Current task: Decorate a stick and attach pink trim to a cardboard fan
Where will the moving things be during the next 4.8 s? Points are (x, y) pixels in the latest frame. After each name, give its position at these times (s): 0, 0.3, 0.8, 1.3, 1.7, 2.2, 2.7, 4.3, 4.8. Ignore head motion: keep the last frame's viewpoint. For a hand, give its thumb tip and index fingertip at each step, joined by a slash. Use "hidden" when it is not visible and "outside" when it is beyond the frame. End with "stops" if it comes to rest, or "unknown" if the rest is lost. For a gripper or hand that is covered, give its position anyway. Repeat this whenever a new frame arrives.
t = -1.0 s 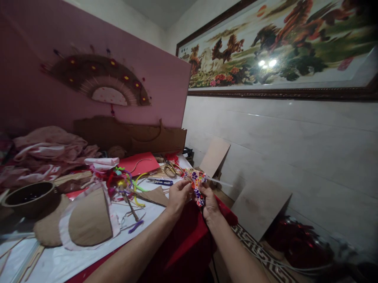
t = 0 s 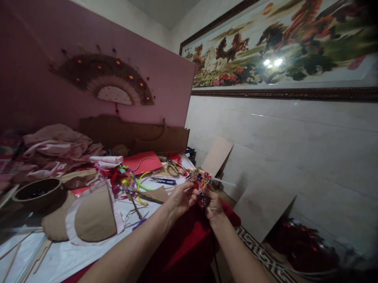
floral-patterned hot glue gun: (201, 182) (201, 181) (200, 181) (200, 181) (200, 181) (200, 180) (200, 181) (196, 176) (198, 175)
left hand: (194, 184)/(196, 185) (194, 183)/(196, 186) (195, 187)/(194, 189) (198, 183)/(193, 185) (191, 185)/(191, 186) (193, 181)/(192, 187) (195, 185)/(194, 191) (201, 185)/(198, 181) (203, 187)/(201, 182)
right hand: (203, 185)/(201, 181) (203, 185)/(200, 182) (202, 184)/(201, 182) (199, 183)/(199, 178) (200, 183)/(200, 176) (200, 183)/(200, 176) (200, 182)/(201, 175) (198, 188)/(206, 174) (198, 181)/(198, 178)

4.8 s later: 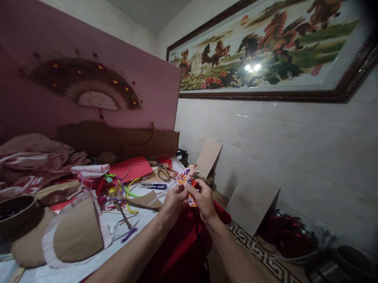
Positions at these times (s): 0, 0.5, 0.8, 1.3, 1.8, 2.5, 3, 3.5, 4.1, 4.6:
right hand: (187, 184)/(188, 182) (195, 175)/(193, 188) (188, 179)/(190, 185) (192, 174)/(193, 188) (188, 176)/(192, 188) (186, 180)/(187, 185) (197, 176)/(195, 181) (188, 180)/(188, 182) (192, 174)/(190, 176) (189, 175)/(189, 176)

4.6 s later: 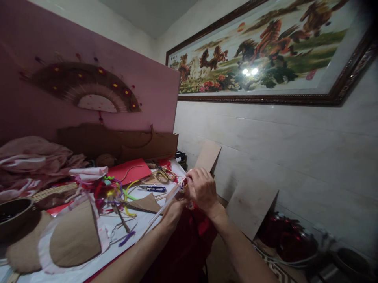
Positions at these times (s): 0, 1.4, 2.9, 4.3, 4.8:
floral-patterned hot glue gun: (184, 184) (185, 183) (178, 183) (193, 180) (192, 181)
right hand: (188, 178)/(187, 178) (198, 171)/(194, 174) (186, 180)/(186, 189) (196, 178)/(191, 180) (197, 176)/(186, 179)

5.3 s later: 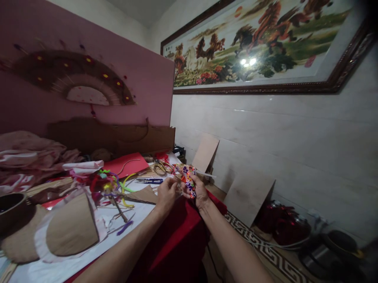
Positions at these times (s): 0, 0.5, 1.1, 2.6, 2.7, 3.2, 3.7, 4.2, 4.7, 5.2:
floral-patterned hot glue gun: (186, 175) (185, 175) (184, 172) (182, 169) (184, 168) (185, 168) (180, 169) (181, 167) (181, 167) (184, 165)
left hand: (177, 182)/(178, 184) (178, 181)/(179, 184) (179, 180)/(179, 184) (179, 178)/(178, 184) (178, 178)/(176, 185) (181, 180)/(182, 184) (178, 179)/(178, 187) (176, 177)/(178, 185) (172, 173)/(172, 179) (162, 170)/(165, 180)
right hand: (189, 173)/(182, 177) (195, 171)/(182, 177) (182, 179)/(182, 171) (180, 183)/(191, 164) (181, 181)/(193, 164) (178, 182)/(192, 163) (177, 187)/(192, 163) (181, 180)/(193, 166) (182, 180)/(191, 167) (187, 175)/(194, 166)

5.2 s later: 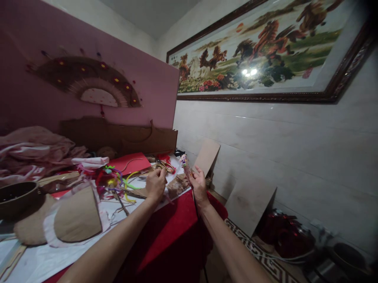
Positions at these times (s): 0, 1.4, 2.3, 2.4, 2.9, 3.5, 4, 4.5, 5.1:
floral-patterned hot glue gun: (185, 164) (195, 167) (198, 166) (199, 166) (202, 165) stops
small brown cardboard scrap: (175, 186) (184, 179) (183, 173) (182, 166) (176, 159) (174, 154) (173, 150) (166, 137) (146, 105)
left hand: (164, 167)/(166, 177) (175, 179)/(176, 180) (183, 178)/(178, 169) (180, 173)/(172, 164) (169, 164)/(172, 165) (164, 161)/(168, 159) (162, 157)/(169, 154) (152, 144)/(159, 140) (129, 118)/(132, 116)
right hand: (188, 173)/(195, 165) (198, 176)/(204, 169) (202, 175)/(207, 169) (203, 176)/(208, 169) stops

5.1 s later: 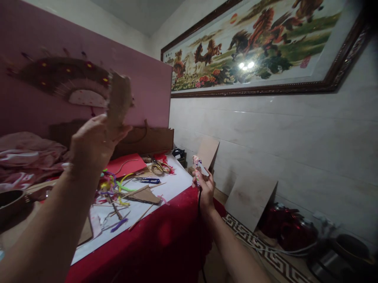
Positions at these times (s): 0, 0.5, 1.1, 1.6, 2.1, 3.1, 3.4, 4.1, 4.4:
small brown cardboard scrap: (118, 104) (168, 161) (176, 166) (177, 165) (174, 167) (174, 176) (177, 183) (176, 181) (175, 179)
left hand: (109, 119)/(112, 117) (164, 173)/(162, 157) (169, 176)/(170, 168) (169, 175)/(170, 164) (169, 176)/(168, 159) (168, 183)/(169, 166) (173, 187)/(172, 172) (169, 181)/(169, 180) (169, 184)/(169, 180)

